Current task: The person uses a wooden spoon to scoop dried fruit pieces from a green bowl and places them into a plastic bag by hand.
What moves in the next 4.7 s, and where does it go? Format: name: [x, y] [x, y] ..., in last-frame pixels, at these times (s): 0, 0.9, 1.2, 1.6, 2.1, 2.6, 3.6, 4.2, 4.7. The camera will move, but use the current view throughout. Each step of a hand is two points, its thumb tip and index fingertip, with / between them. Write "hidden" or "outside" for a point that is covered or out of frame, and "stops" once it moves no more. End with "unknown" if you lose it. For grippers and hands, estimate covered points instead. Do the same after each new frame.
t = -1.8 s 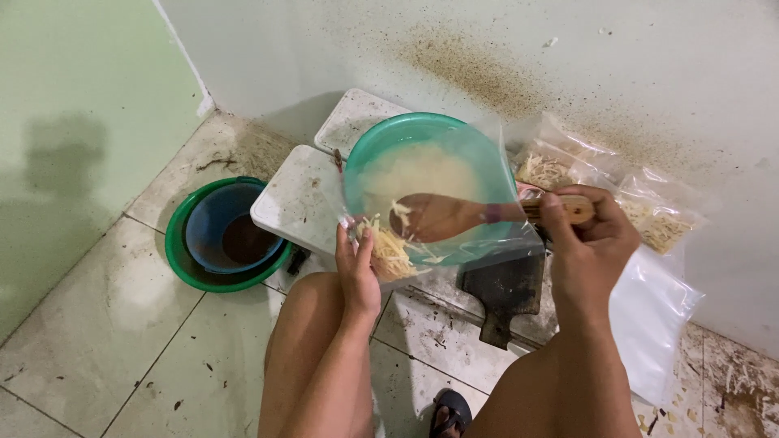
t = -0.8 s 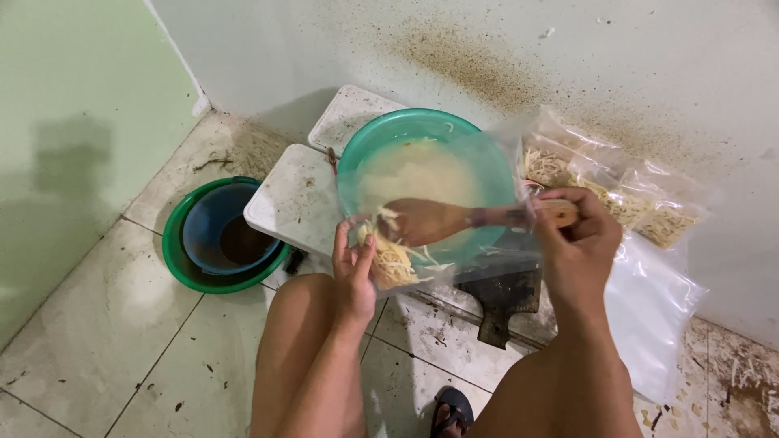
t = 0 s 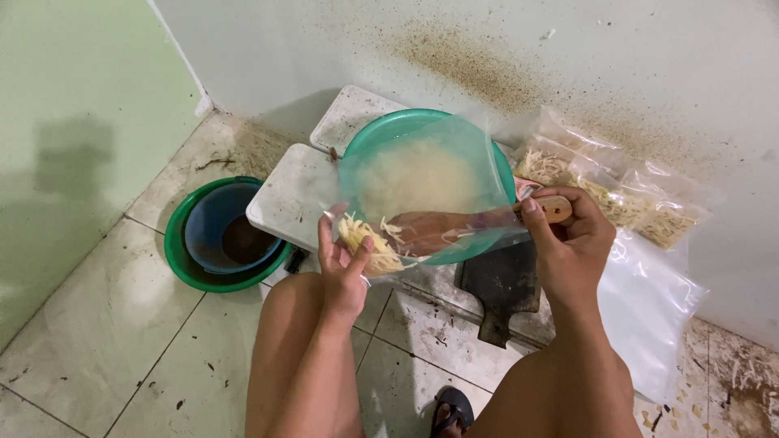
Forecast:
wooden spoon: [477, 221] [477, 225] [509, 209] [578, 177] [502, 205] [482, 212] [453, 220] [501, 197] [476, 206]
clear plastic bag with fruit strips: [414, 213] [407, 211] [401, 208] [369, 197] [345, 184] [317, 179] [320, 187] stops
left hand: [370, 243]/[346, 206] [374, 237]/[361, 215] [372, 235]/[358, 214] [337, 224]/[329, 210] [310, 216]/[328, 212] [284, 216]/[309, 204] [272, 227]/[306, 208] [277, 223]/[308, 207] [278, 223]/[307, 208]
right hand: [527, 206]/[537, 195] [536, 201]/[538, 195] [580, 191]/[585, 189] [652, 191]/[652, 199] [540, 196]/[542, 200] [533, 203]/[535, 199] [479, 214]/[481, 204] [526, 195]/[530, 193] [514, 202]/[510, 201]

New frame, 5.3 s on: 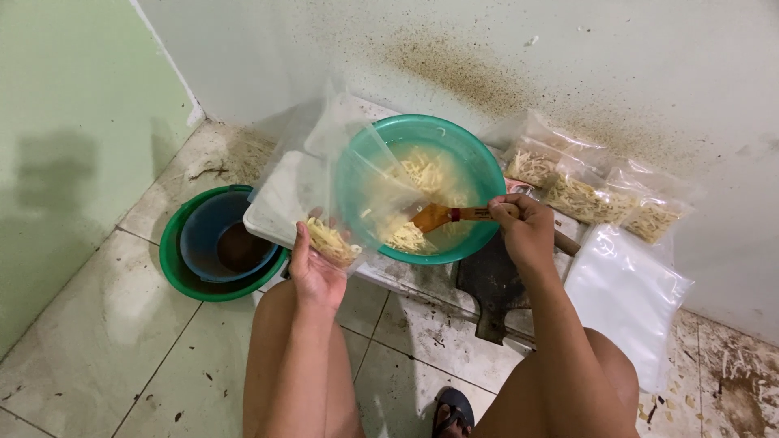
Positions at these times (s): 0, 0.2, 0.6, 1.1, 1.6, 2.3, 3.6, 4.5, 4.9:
wooden spoon: [458, 214] [466, 211] [471, 213] [440, 217] [438, 201] [439, 209] [465, 207] [460, 206] [446, 210]
clear plastic bag with fruit strips: [338, 189] [340, 188] [335, 190] [327, 190] [327, 186] [296, 184] [296, 191] stops
left hand: [294, 222]/[316, 210] [297, 222]/[317, 208] [296, 223]/[317, 208] [290, 226]/[310, 210] [298, 224]/[306, 204] [309, 247]/[304, 242] [316, 249]/[314, 216] [310, 244]/[306, 217] [313, 242]/[307, 216]
right hand: [495, 201]/[491, 204] [509, 202]/[506, 200] [514, 197]/[512, 194] [462, 213]/[465, 205] [460, 189]/[454, 196] [465, 198]/[456, 204] [490, 179]/[479, 198] [488, 194]/[478, 199] [474, 191]/[460, 203]

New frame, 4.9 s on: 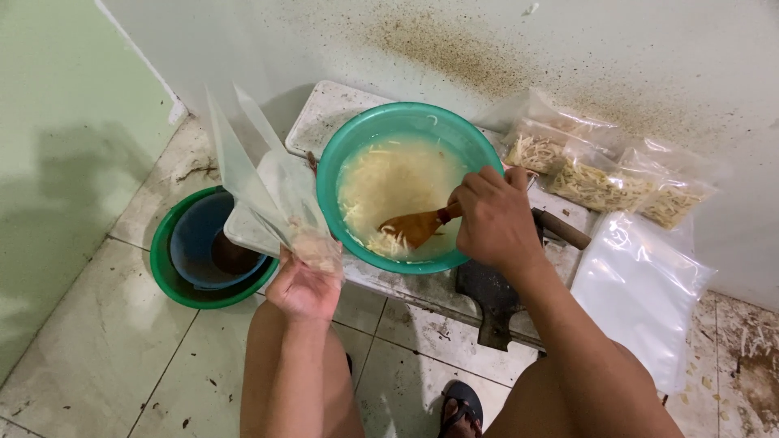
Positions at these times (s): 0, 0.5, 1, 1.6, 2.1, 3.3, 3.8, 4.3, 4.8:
wooden spoon: [441, 217] [445, 220] [432, 215] [456, 211] [444, 216] [486, 194] [518, 178] [507, 207] [465, 218]
clear plastic bag with fruit strips: [275, 198] [271, 199] [274, 202] [272, 200] [267, 199] [312, 224] [323, 212] [313, 196] [322, 202]
left hand: [298, 255]/[291, 226] [295, 259]/[287, 225] [295, 258]/[286, 227] [295, 260]/[287, 228] [294, 259]/[284, 224] [278, 256]/[273, 233] [283, 246]/[288, 230] [277, 240]/[290, 221] [280, 243]/[291, 222]
right hand: [471, 195]/[456, 207] [474, 188]/[460, 210] [460, 202]/[445, 210] [489, 206]/[472, 207] [477, 188]/[461, 204] [515, 196]/[505, 198] [564, 202]/[566, 184] [570, 195]/[572, 193] [515, 192]/[510, 196]

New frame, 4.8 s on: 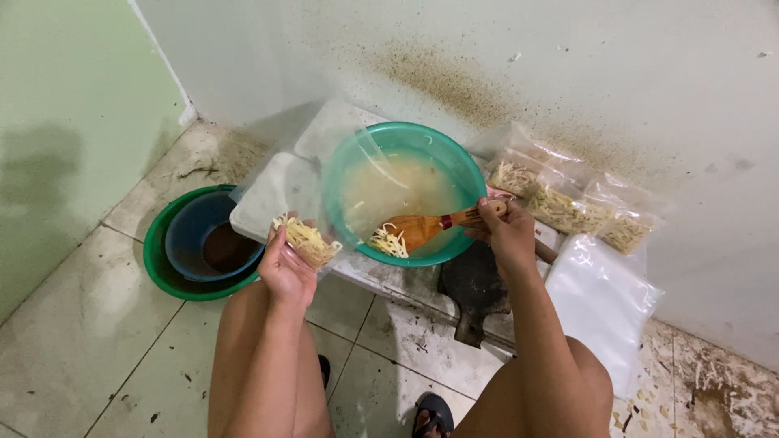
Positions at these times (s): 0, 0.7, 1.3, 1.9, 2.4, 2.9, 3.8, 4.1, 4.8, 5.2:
wooden spoon: [443, 221] [503, 206] [514, 189] [422, 220] [414, 234] [429, 226] [440, 223] [413, 234] [439, 231] [443, 227]
clear plastic bag with fruit strips: [319, 197] [346, 207] [359, 209] [363, 211] [373, 214] stops
left hand: [278, 228]/[289, 213] [291, 227]/[297, 214] [312, 232]/[312, 215] [318, 236]/[310, 215] [340, 235]/[322, 219] [334, 236]/[324, 224] [337, 233]/[322, 222] [339, 237]/[323, 223] [331, 236]/[327, 228] [336, 237]/[328, 227]
right hand: [486, 201]/[482, 206] [560, 198]/[561, 211] [575, 194]/[567, 199] [473, 198]/[472, 197] [455, 222]/[460, 218] [480, 225]/[490, 216] [496, 215]/[499, 215] [458, 222]/[460, 217] [492, 215]/[494, 208] [497, 215]/[502, 209]

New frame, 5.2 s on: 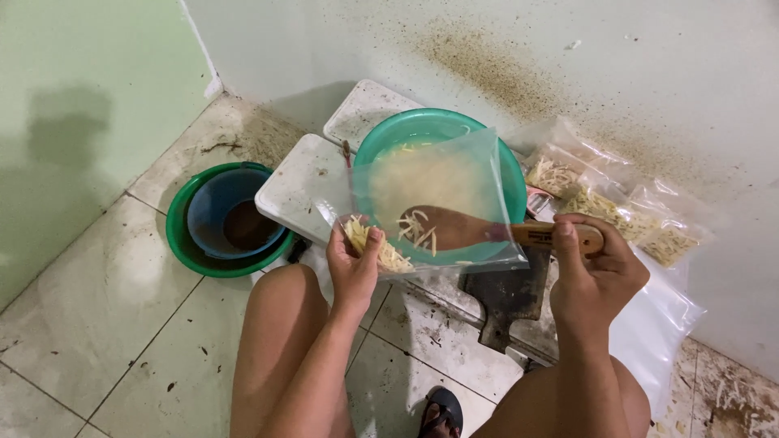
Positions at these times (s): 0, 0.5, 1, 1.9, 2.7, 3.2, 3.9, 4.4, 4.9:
wooden spoon: [497, 232] [596, 203] [529, 217] [518, 210] [527, 215] [525, 208] [533, 205] [555, 206] [581, 200]
clear plastic bag with fruit strips: [416, 214] [408, 204] [390, 194] [391, 154] [396, 162] [389, 159] [383, 159] [391, 163] [392, 170]
left hand: [377, 233]/[367, 221] [371, 228]/[357, 221] [347, 208]/[331, 203] [344, 159]/[331, 150] [358, 168]/[345, 162] [349, 166]/[337, 161] [341, 167]/[330, 160] [352, 168]/[340, 163] [358, 177]/[342, 170]
right hand: [562, 225]/[568, 218] [678, 221]/[672, 234] [569, 209]/[566, 218] [559, 202]/[557, 208] [562, 215]/[562, 213] [553, 219]/[555, 210] [565, 210]/[567, 205] [599, 213]/[599, 211] [650, 221]/[639, 218]

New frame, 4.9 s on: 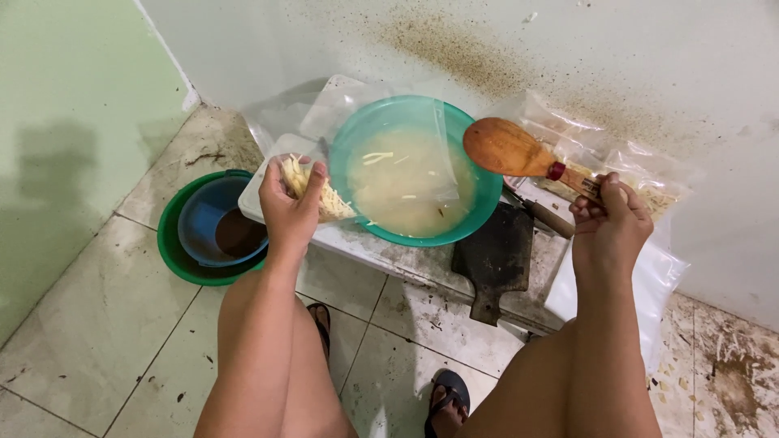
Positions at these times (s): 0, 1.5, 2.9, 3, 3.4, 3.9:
wooden spoon: [548, 168] [448, 189] [533, 166] [517, 173] [494, 173] [514, 178]
clear plastic bag with fruit strips: [355, 158] [404, 175] [361, 153] [364, 154] [373, 159] [372, 157]
left hand: [321, 168]/[307, 163] [364, 182]/[346, 173] [348, 193]/[307, 157] [352, 196]/[312, 159] [372, 193]/[327, 157] [364, 190]/[321, 155]
right hand: [615, 180]/[605, 179] [514, 181]/[507, 177] [603, 169]/[598, 168] [587, 173]/[579, 171] [557, 169]/[557, 164] [583, 176]/[576, 174]

